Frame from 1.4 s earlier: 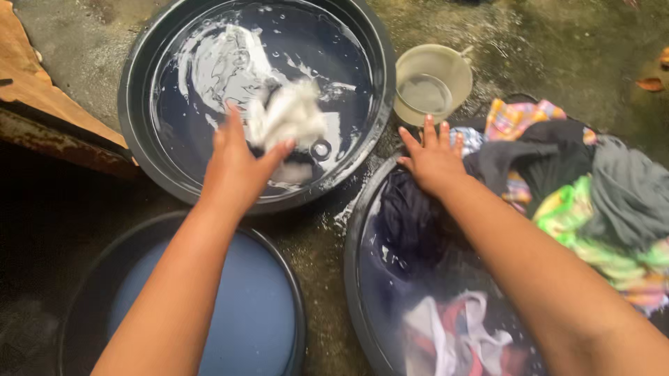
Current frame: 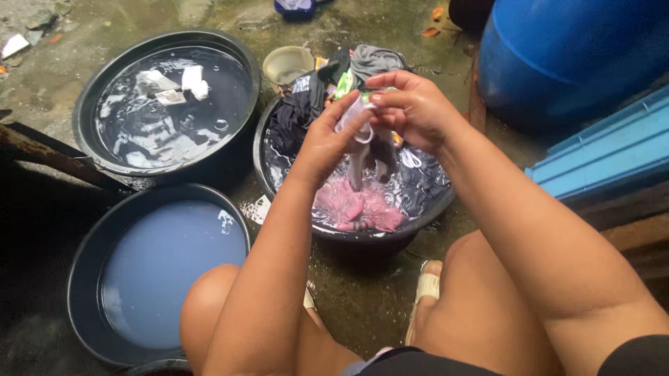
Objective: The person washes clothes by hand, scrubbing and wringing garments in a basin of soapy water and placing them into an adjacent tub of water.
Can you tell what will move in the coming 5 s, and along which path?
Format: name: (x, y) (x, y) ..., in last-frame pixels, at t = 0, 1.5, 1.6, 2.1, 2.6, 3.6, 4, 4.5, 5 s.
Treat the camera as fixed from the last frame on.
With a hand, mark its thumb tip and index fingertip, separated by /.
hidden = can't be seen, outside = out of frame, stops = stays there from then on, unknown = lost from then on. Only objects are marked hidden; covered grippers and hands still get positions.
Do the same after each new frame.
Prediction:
white sock with gray patches: (358, 125) (355, 157) (353, 163) (357, 191) (357, 175) (356, 180) (359, 195) (346, 161) (365, 186)
left hand: (362, 124)/(358, 101) (332, 158)/(363, 161) (335, 156)/(364, 161) (355, 199)/(344, 197) (331, 192)/(327, 202) (344, 196)/(334, 193) (343, 207)/(340, 205) (333, 171)/(355, 177) (358, 209)/(352, 197)
right hand: (378, 97)/(373, 83) (348, 156)/(353, 147) (342, 172)/(355, 160) (369, 189)/(369, 195) (370, 151)/(368, 159) (375, 183)/(378, 183) (362, 187)/(366, 190) (337, 174)/(348, 173) (377, 198)/(383, 195)

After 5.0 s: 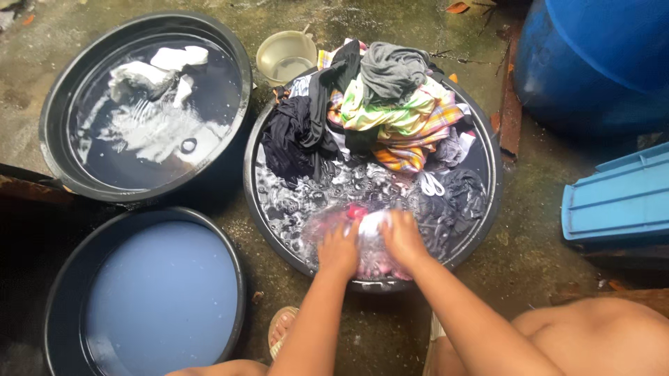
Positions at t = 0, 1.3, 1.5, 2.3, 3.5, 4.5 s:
white sock with gray patches: (371, 225) (369, 211) (382, 205) (355, 230) (190, 107) (190, 107)
pink printed garment: (368, 251) (368, 251) (368, 251) (368, 251) (391, 198) (388, 202)
left hand: (363, 237)/(357, 221) (344, 167)/(371, 175) (345, 157)/(354, 168) (358, 203)/(338, 199) (365, 237)/(355, 223) (366, 180)/(364, 167)
right hand: (385, 223)/(392, 217) (369, 204)/(361, 182) (360, 193)/(370, 189) (368, 199)/(353, 211) (411, 148)/(406, 148) (385, 189)/(381, 174)

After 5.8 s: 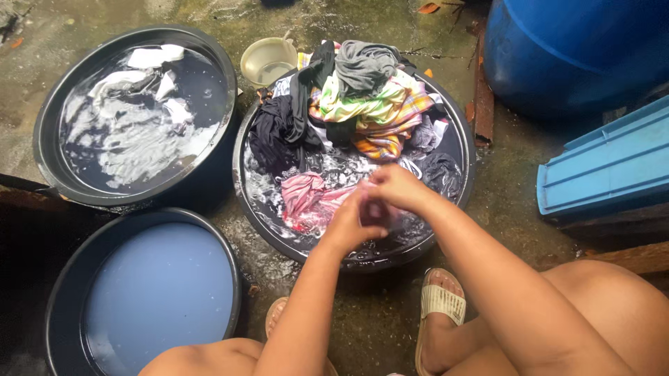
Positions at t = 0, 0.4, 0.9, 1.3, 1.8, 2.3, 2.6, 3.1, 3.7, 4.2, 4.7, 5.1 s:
pink printed garment: (340, 206) (330, 186) (339, 192) (358, 210) (373, 214) (359, 220) (355, 224) (352, 234) (364, 195) (355, 65) (358, 218) (357, 230)
left hand: (378, 225)/(370, 191) (314, 155)/(326, 151) (294, 183)/(287, 172) (365, 186)/(361, 180) (322, 204)/(323, 202) (347, 252)/(336, 205) (348, 255)/(335, 218) (334, 261)/(329, 231) (265, 127)/(249, 121) outside (311, 220)/(305, 220) (342, 261)/(337, 216)
right hand: (366, 194)/(370, 191) (361, 222)/(353, 197) (375, 159)/(365, 158) (363, 169)/(357, 186) (416, 200)/(403, 165) (385, 248)/(376, 208) (382, 246)/(375, 222) (387, 245)/(378, 224) (459, 150)/(435, 53) outside (404, 233)/(380, 176) (383, 254)/(373, 209)

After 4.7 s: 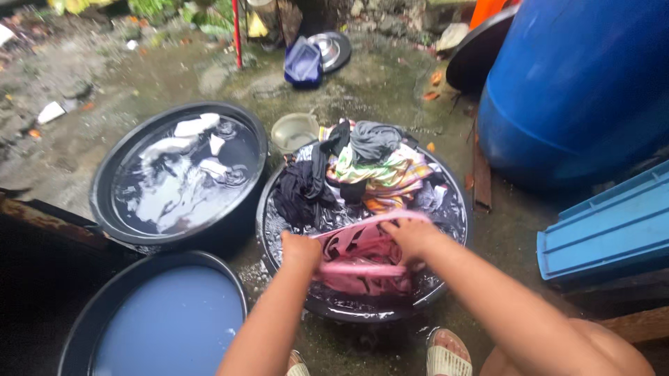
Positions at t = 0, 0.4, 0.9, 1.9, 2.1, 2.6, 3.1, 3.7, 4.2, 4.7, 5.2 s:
pink printed garment: (361, 256) (358, 263) (356, 271) (363, 293) (364, 263) (391, 212) (371, 233) (370, 223) (408, 186) (411, 192) (384, 189)
left hand: (318, 258)/(313, 258) (344, 302)/(342, 258) (324, 287)/(324, 271) (382, 201)/(380, 173) (389, 271)/(338, 209) (317, 177)/(322, 175) (385, 210)/(378, 176) (364, 265)/(327, 208) (361, 192)/(336, 172) (373, 240)/(359, 204) (347, 179)/(342, 175)
right hand: (403, 274)/(383, 221) (384, 298)/(377, 254) (399, 298)/(370, 271) (378, 205)/(371, 186) (371, 196)/(368, 187) (455, 131)/(458, 127) (374, 211)/(368, 175) (361, 226)/(361, 190) (472, 186)/(440, 162) (446, 172)/(420, 160) (414, 169)/(398, 166)

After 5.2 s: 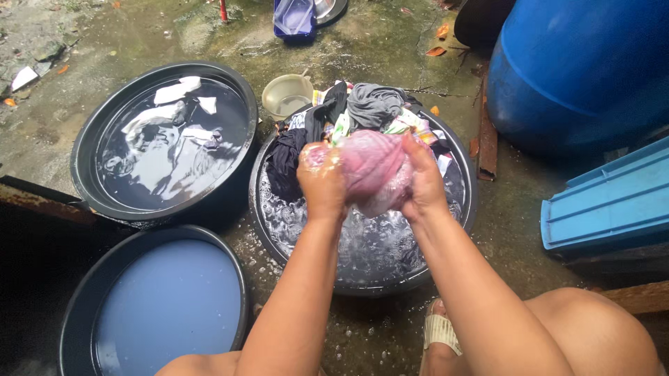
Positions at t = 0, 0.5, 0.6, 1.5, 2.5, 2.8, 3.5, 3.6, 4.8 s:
pink printed garment: (371, 170) (384, 187) (384, 192) (307, 184) (138, 208) stops
black garment: (421, 246) (421, 246) (421, 246) (421, 246) (366, 232) (352, 241) (329, 263) (328, 258) (352, 228)
left hand: (337, 152)/(332, 148) (386, 186)/(380, 174) (391, 194)/(384, 182) (299, 178)/(302, 178) (353, 243)/(358, 212) (317, 191)/(323, 184) (252, 172)/(257, 173) (261, 173)/(265, 174) (351, 217)/(346, 209)
right hand: (409, 139)/(393, 137) (373, 163)/(366, 169) (374, 166)/(366, 169) (353, 203)/(353, 210) (383, 188)/(381, 185) (409, 136)/(404, 133) (430, 105)/(433, 81) (416, 98)/(417, 76) (398, 165)/(391, 170)

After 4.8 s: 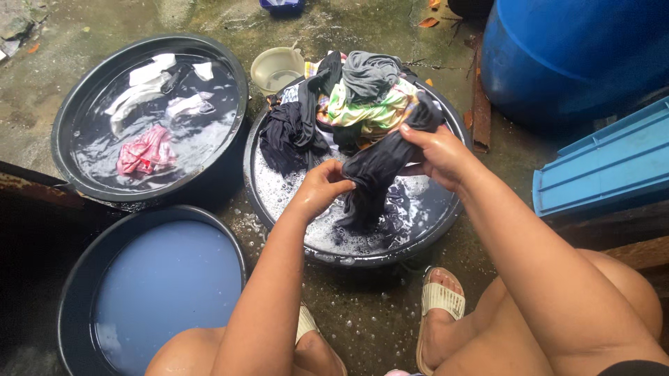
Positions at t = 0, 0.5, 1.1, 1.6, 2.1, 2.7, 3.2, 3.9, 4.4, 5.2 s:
black garment: (378, 167) (368, 175) (371, 187) (377, 178) (314, 158) (302, 162) (329, 165) (385, 155) (332, 190) (347, 196)
left hand: (353, 186)/(347, 178) (321, 143)/(313, 149) (346, 155)/(338, 150) (350, 181)/(350, 179) (273, 95)/(277, 90) (274, 126)/(263, 107) (308, 144)/(297, 120) (340, 210)/(341, 195) (328, 205)/(305, 188) (385, 202)/(381, 199)
right hand: (402, 129)/(394, 134) (413, 140)/(411, 139) (384, 166)/(375, 158) (405, 151)/(402, 147) (380, 218)/(387, 189) (377, 198)/(387, 172) (350, 145)/(349, 153) (419, 39)/(415, 67) (338, 149)/(326, 137) (388, 180)/(389, 172)

